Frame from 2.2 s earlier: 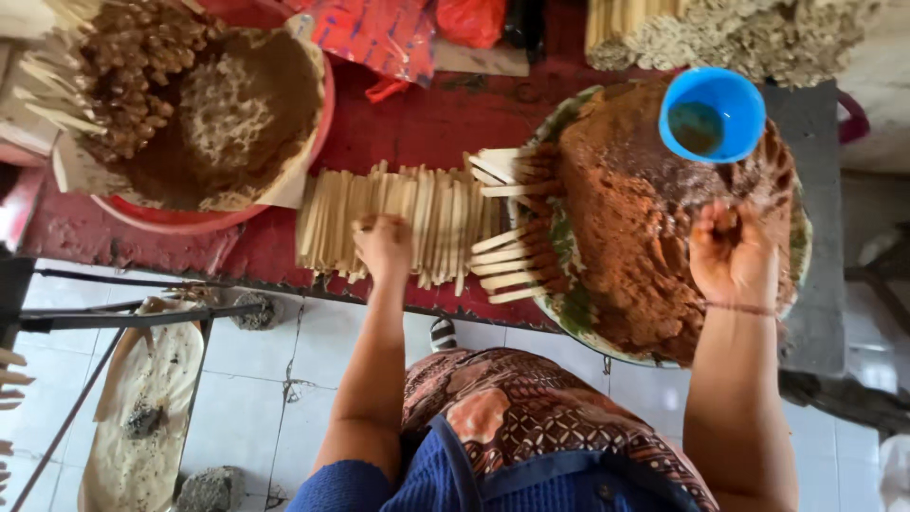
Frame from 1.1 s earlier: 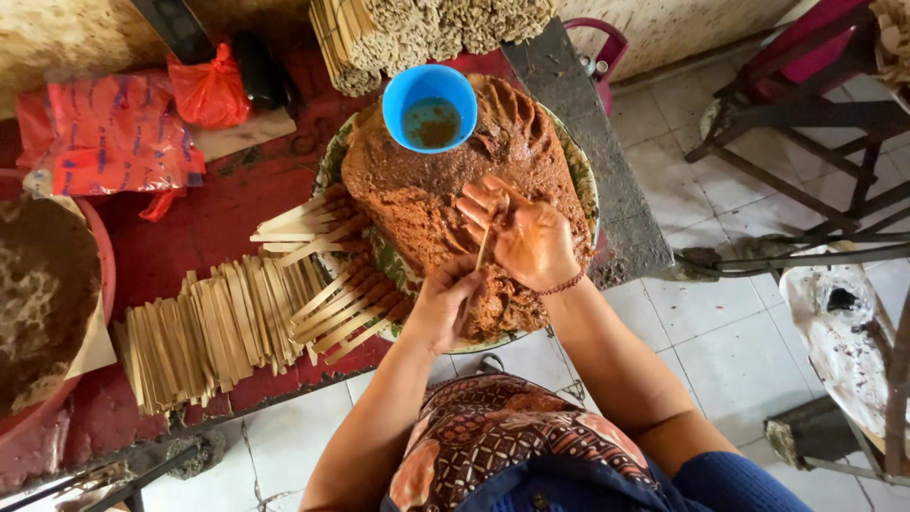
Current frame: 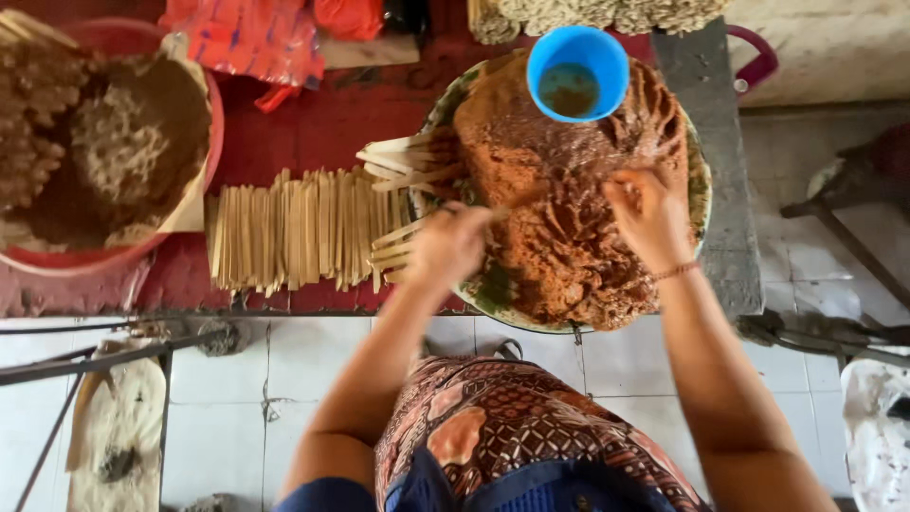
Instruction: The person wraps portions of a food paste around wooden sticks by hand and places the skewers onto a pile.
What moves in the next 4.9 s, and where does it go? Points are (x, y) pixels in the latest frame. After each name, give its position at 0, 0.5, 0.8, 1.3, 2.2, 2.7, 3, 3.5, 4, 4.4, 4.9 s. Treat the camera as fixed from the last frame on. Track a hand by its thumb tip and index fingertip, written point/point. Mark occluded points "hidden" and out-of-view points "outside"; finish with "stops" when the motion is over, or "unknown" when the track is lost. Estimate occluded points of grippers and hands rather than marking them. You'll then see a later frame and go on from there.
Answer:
flat wooden skewer stick: (500, 212) (411, 179) hidden hidden hidden hidden hidden hidden hidden hidden hidden
flat wooden skewer stick: hidden hidden hidden hidden (503, 285) (609, 236) (625, 227) (611, 254) (575, 229) (452, 217) (421, 211)
left hand: (485, 228)/(492, 215) (376, 184)/(382, 183) (322, 233)/(321, 240) (330, 231)/(334, 220) (490, 308)/(490, 342) (592, 257)/(589, 264) (593, 268)/(592, 256) (594, 278)/(588, 284) (555, 249)/(550, 243) (435, 232)/(433, 227) (375, 199)/(380, 184)
right hand: (602, 184)/(613, 179) (630, 238)/(621, 231) (591, 246)/(598, 234) (592, 224)/(615, 214) (614, 199)/(609, 190) (652, 181)/(627, 176) (678, 182)/(628, 177) (649, 181)/(620, 197) (646, 164)/(610, 166) (630, 222)/(632, 218) (609, 226)/(624, 222)

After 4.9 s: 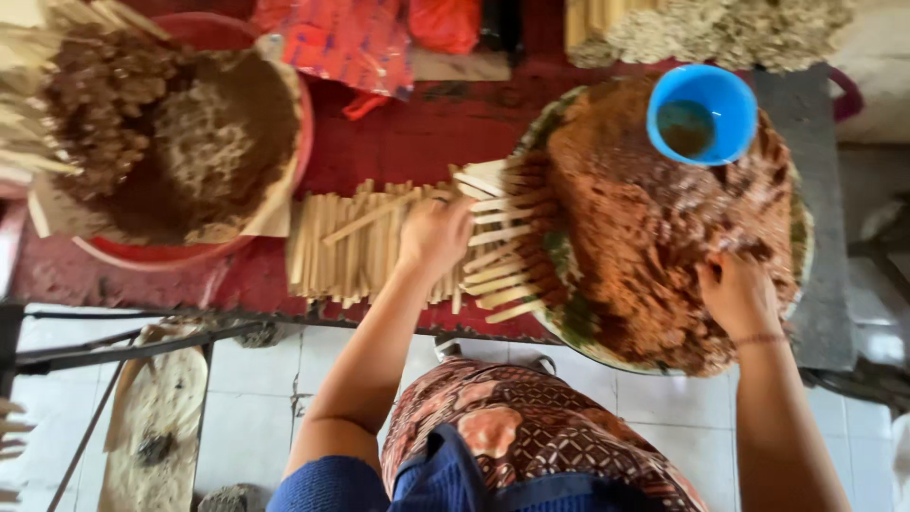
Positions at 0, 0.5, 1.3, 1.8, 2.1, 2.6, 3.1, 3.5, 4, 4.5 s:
flat wooden skewer stick: (371, 216) (387, 210) (569, 275) (695, 289) (715, 287) (739, 280) (715, 302) (690, 256) (534, 265) (506, 274)
left hand: (467, 218)/(472, 202) (379, 231)/(379, 221) (545, 314)/(552, 303) (663, 302)/(662, 312) (689, 301)/(687, 298) (687, 308)/(692, 306) (692, 314)/(700, 318) (633, 273)/(648, 259) (494, 281)/(508, 275) (450, 219)/(461, 208)
right hand: (700, 266)/(713, 263) (680, 285)/(676, 284) (740, 234)/(722, 244) (790, 242)/(745, 225) (759, 247)/(755, 214) (838, 253)/(742, 216) (793, 221)/(774, 250) (831, 181)/(745, 212) (750, 101)/(746, 113) (654, 284)/(668, 244)

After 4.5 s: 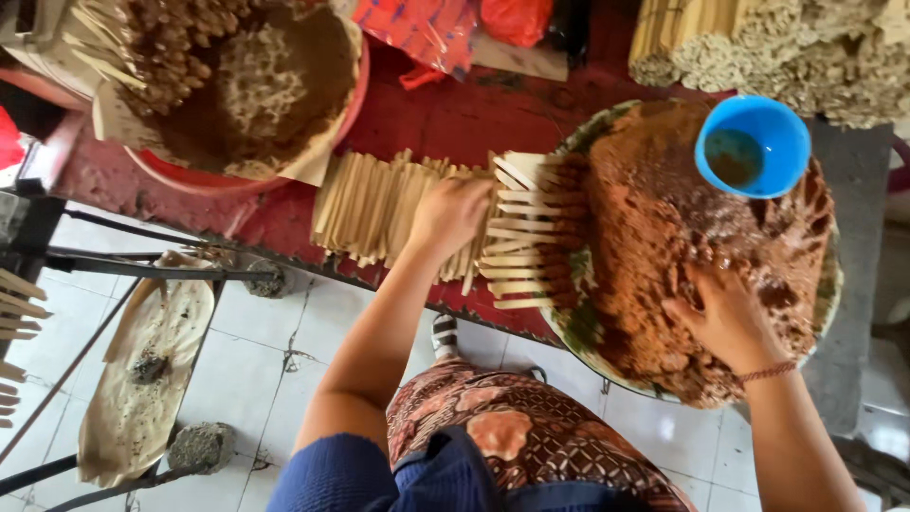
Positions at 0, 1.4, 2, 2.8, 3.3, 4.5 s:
flat wooden skewer stick: hidden (404, 187) (607, 233) (691, 293) (732, 306) (745, 299)
left hand: (480, 196)/(492, 188) (402, 186)/(405, 180) (588, 271)/(593, 263) (664, 318)/(673, 312) (694, 314)/(698, 316) (707, 298)/(703, 320)
right hand: (668, 300)/(689, 265) (754, 281)/(739, 284) (712, 305)/(720, 296) (809, 279)/(792, 274) (810, 277)/(790, 245) (869, 250)/(818, 266)

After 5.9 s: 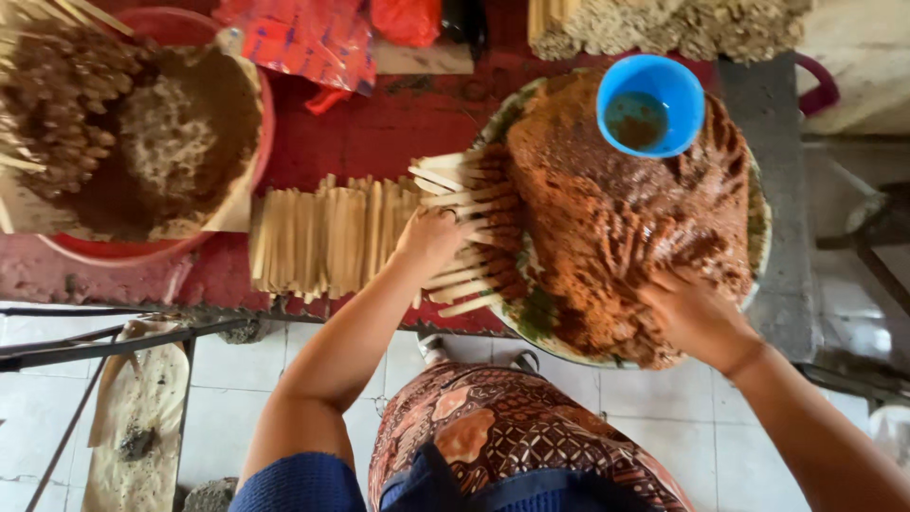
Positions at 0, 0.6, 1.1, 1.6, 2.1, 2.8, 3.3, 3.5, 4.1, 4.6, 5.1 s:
flat wooden skewer stick: hidden hidden (346, 198) (344, 220) (640, 289) (669, 267) (661, 275) (653, 286) (505, 245) (478, 243) (470, 235)
left hand: (452, 242)/(473, 228) (366, 248)/(378, 227) (349, 212)/(350, 211) (345, 236)/(322, 215) (609, 292)/(621, 306) (634, 293)/(619, 296) (618, 279)/(623, 306) (629, 307)/(634, 312) (484, 262)/(477, 253) (446, 234)/(451, 235) (398, 249)/(397, 253)
right hand: (655, 309)/(649, 308) (641, 234)/(648, 250) (639, 264)/(639, 268) (691, 219)/(669, 215) (727, 225)/(680, 217) (756, 238)/(679, 211) (744, 200)/(707, 231) (706, 215)/(679, 237) (652, 274)/(652, 261) (602, 113)/(606, 113) (713, 65)/(708, 90)

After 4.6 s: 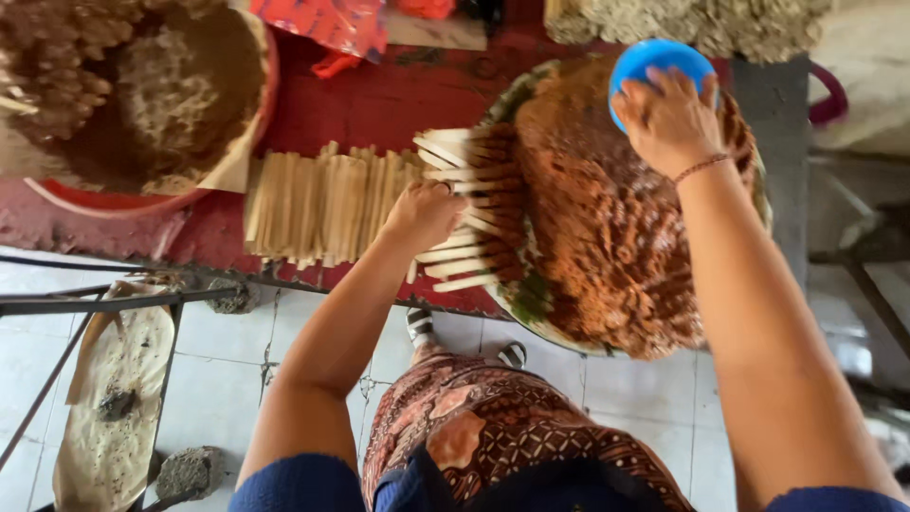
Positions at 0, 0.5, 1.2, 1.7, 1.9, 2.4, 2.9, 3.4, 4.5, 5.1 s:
flat wooden skewer stick: hidden hidden (391, 189) (323, 227) (394, 242) (619, 291) (672, 268) (691, 266) (500, 294) (506, 303)
left hand: (449, 212)/(454, 214) (400, 222)/(398, 228) (391, 207)/(391, 207) (322, 242)/(324, 241) (393, 259)/(383, 234) (599, 318)/(612, 321) (650, 273)/(652, 280) (651, 281)/(670, 268) (490, 311)/(507, 299) (399, 245)/(398, 228)
right hand: (619, 100)/(623, 102) (736, 62)/(728, 88) (654, 287)/(650, 277) (682, 250)/(690, 240) (645, 270)/(642, 257) (700, 233)/(686, 222) (724, 215)/(710, 201) (802, 249)/(718, 200) (613, 261)/(616, 248) (667, 309)/(662, 274)

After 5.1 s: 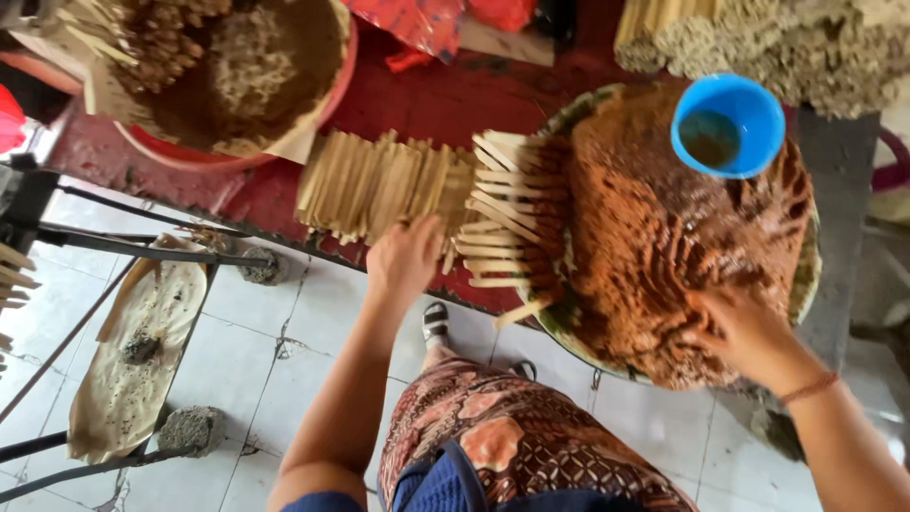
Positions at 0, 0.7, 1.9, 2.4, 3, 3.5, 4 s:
flat wooden skewer stick: hidden hidden (661, 301) (693, 275) (707, 278) (684, 302) (719, 299)
left hand: (435, 234)/(435, 219) (432, 222)/(435, 203) (633, 320)/(636, 312) (665, 298)/(667, 298) (660, 289)/(671, 284) (670, 323)/(671, 332) (679, 297)/(660, 345)
right hand: (689, 337)/(688, 302) (717, 280)/(724, 271) (768, 274)/(736, 239) (761, 248)/(748, 213) (837, 281)/(744, 228) (800, 248)/(755, 263) (842, 258)/(786, 260)

